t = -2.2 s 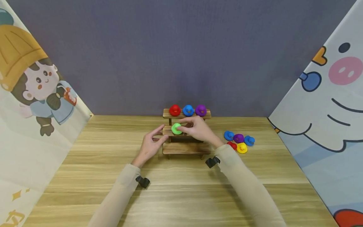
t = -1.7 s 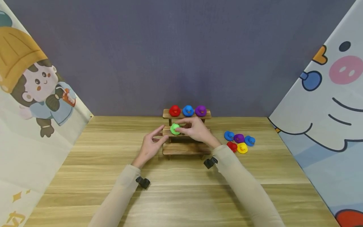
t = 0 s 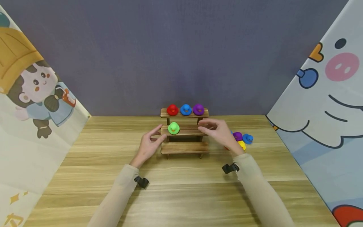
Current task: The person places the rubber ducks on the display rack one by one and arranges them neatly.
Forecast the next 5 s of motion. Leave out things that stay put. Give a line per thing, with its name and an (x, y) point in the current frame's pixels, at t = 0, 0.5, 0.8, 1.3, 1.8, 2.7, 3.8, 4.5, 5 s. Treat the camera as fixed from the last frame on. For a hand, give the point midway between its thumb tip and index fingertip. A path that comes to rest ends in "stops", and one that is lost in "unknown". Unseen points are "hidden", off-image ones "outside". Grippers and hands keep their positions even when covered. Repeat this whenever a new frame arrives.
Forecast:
yellow rubber duck: (242, 145) (242, 145) (242, 145) (242, 145) (240, 147) (239, 141) (225, 134) (205, 128) (193, 128)
right hand: (200, 126) (223, 129) (235, 133) (244, 140) (243, 144) (244, 139) (230, 133) (209, 126) (196, 125)

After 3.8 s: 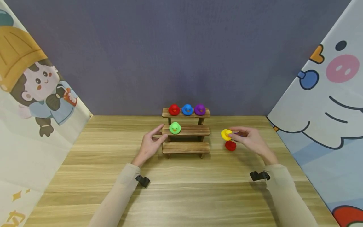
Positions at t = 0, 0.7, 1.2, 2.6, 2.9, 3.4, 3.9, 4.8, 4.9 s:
yellow rubber duck: (226, 134) (207, 128) (194, 128) (187, 128) stops
right hand: (231, 134) (211, 126) (198, 125) (189, 126) (189, 126) (196, 125) (210, 127) (232, 139) (234, 141)

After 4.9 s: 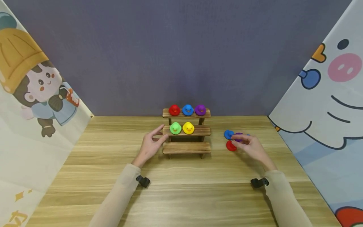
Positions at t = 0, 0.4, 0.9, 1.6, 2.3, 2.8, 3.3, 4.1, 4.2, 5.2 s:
red rubber duck: (231, 146) (231, 146) (231, 146) (230, 142) (221, 131) (209, 128) (203, 128) stops
right hand: (234, 141) (235, 144) (236, 145) (235, 140) (225, 129) (214, 126) (206, 126) (204, 126) (206, 126) (241, 129)

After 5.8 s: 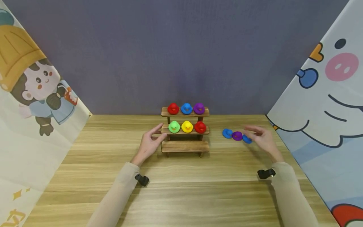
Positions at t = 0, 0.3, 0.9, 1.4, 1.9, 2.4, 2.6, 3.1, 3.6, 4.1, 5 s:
blue rubber duck: (247, 139) (247, 139) (247, 138) (248, 138) (248, 138) (247, 136) (244, 136) (236, 137) (225, 141) (213, 144) (190, 147)
right hand: (248, 130) (251, 131) (252, 135) (252, 136) (252, 136) (251, 134) (249, 133) (240, 135) (228, 139) (216, 142) (190, 146)

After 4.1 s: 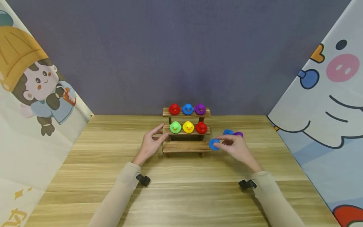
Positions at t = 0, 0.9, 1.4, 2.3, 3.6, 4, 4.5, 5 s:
blue rubber duck: (214, 144) (191, 147) (179, 147) (176, 146) stops
right hand: (217, 143) (192, 147) (179, 146) (176, 146) (207, 137) (226, 128) (240, 128) (243, 131)

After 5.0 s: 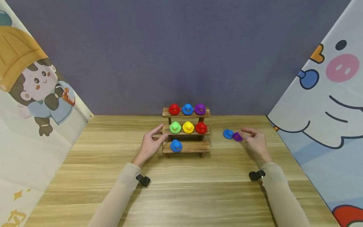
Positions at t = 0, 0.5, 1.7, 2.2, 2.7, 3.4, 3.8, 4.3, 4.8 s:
purple rubber duck: (238, 137) (238, 137) (237, 132) (230, 133) (219, 138) (206, 145) (198, 146) (190, 146) (189, 146)
right hand: (243, 131) (241, 134) (242, 130) (234, 132) (224, 138) (210, 144) (201, 146) (192, 146) (191, 146)

